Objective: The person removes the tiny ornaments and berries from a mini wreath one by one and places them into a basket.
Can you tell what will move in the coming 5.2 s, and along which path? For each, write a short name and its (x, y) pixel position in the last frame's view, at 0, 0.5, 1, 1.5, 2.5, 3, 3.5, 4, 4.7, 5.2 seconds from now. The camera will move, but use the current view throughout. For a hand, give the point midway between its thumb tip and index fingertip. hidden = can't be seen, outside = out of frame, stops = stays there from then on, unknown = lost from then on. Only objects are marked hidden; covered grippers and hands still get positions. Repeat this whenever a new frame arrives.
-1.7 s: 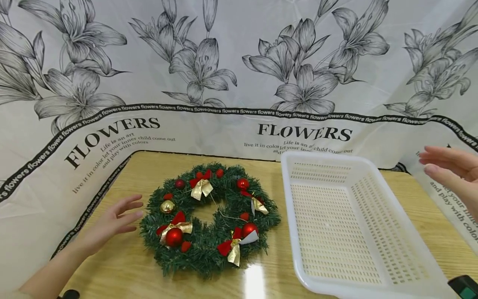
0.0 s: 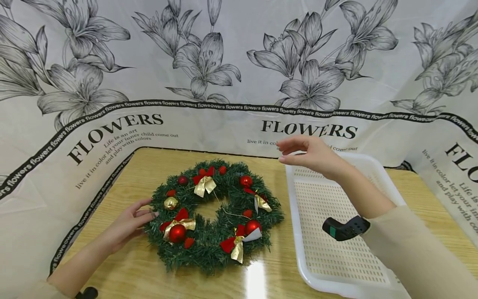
small shiny red ball ornament: (246, 181) (246, 181) (246, 181) (244, 181) (245, 181) (245, 179) (246, 175) (249, 169) (264, 148) (281, 144)
right hand: (285, 152) (265, 161) (255, 169) (249, 176) (249, 181) (249, 180) (250, 176) (254, 169) (269, 147) (286, 143)

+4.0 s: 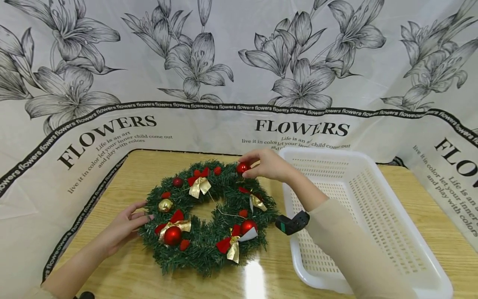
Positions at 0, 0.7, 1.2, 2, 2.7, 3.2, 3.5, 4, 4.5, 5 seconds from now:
small shiny red ball ornament: (243, 169) (257, 147) (274, 143) (311, 155) (308, 177) (302, 187) (300, 188) (296, 189) stops
right hand: (248, 168) (263, 146) (280, 141) (315, 153) (312, 175) (305, 186) (305, 185) (309, 178) (305, 177) (292, 185)

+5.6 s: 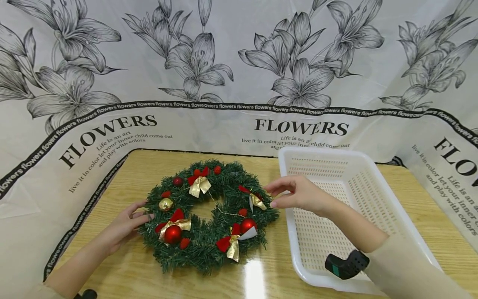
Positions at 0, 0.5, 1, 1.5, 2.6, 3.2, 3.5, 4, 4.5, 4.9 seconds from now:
right hand: (275, 197) (262, 209) (255, 219) (252, 225) (254, 231) (252, 229) (252, 228) (252, 224) stops

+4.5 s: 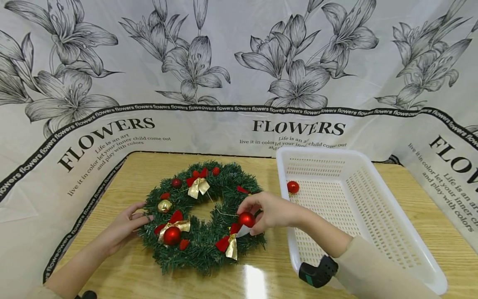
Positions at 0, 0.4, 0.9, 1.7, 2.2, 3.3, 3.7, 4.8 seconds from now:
larger satin red ball ornament: (246, 220) (247, 219) (249, 219) (255, 211) (262, 202) (297, 180) (306, 176) (319, 178)
right hand: (252, 224) (253, 224) (255, 223) (260, 214) (266, 205) (300, 183) (310, 178) (323, 179)

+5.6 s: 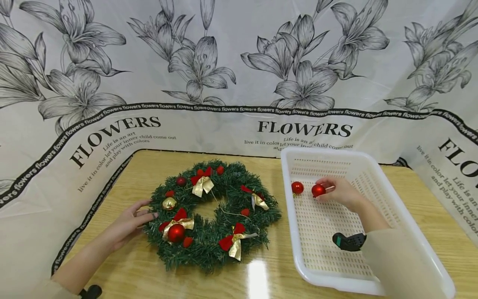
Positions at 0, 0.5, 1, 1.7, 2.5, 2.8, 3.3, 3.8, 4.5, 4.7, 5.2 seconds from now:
right hand: (321, 191) (319, 194) (322, 192) (325, 177) (301, 174) (291, 174) (274, 182) (260, 190) (250, 205) (249, 207) (249, 210)

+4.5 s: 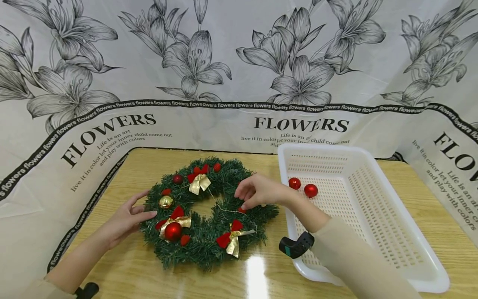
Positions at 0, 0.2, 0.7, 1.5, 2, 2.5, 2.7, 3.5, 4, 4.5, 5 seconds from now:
small red berry: (242, 209) (242, 209) (242, 209) (242, 209) (243, 209) (243, 209) (241, 206) (245, 192) (262, 180) (287, 170) (304, 167)
right hand: (247, 202) (247, 204) (247, 207) (247, 210) (250, 211) (249, 212) (248, 209) (253, 192) (269, 181) (292, 171) (309, 168)

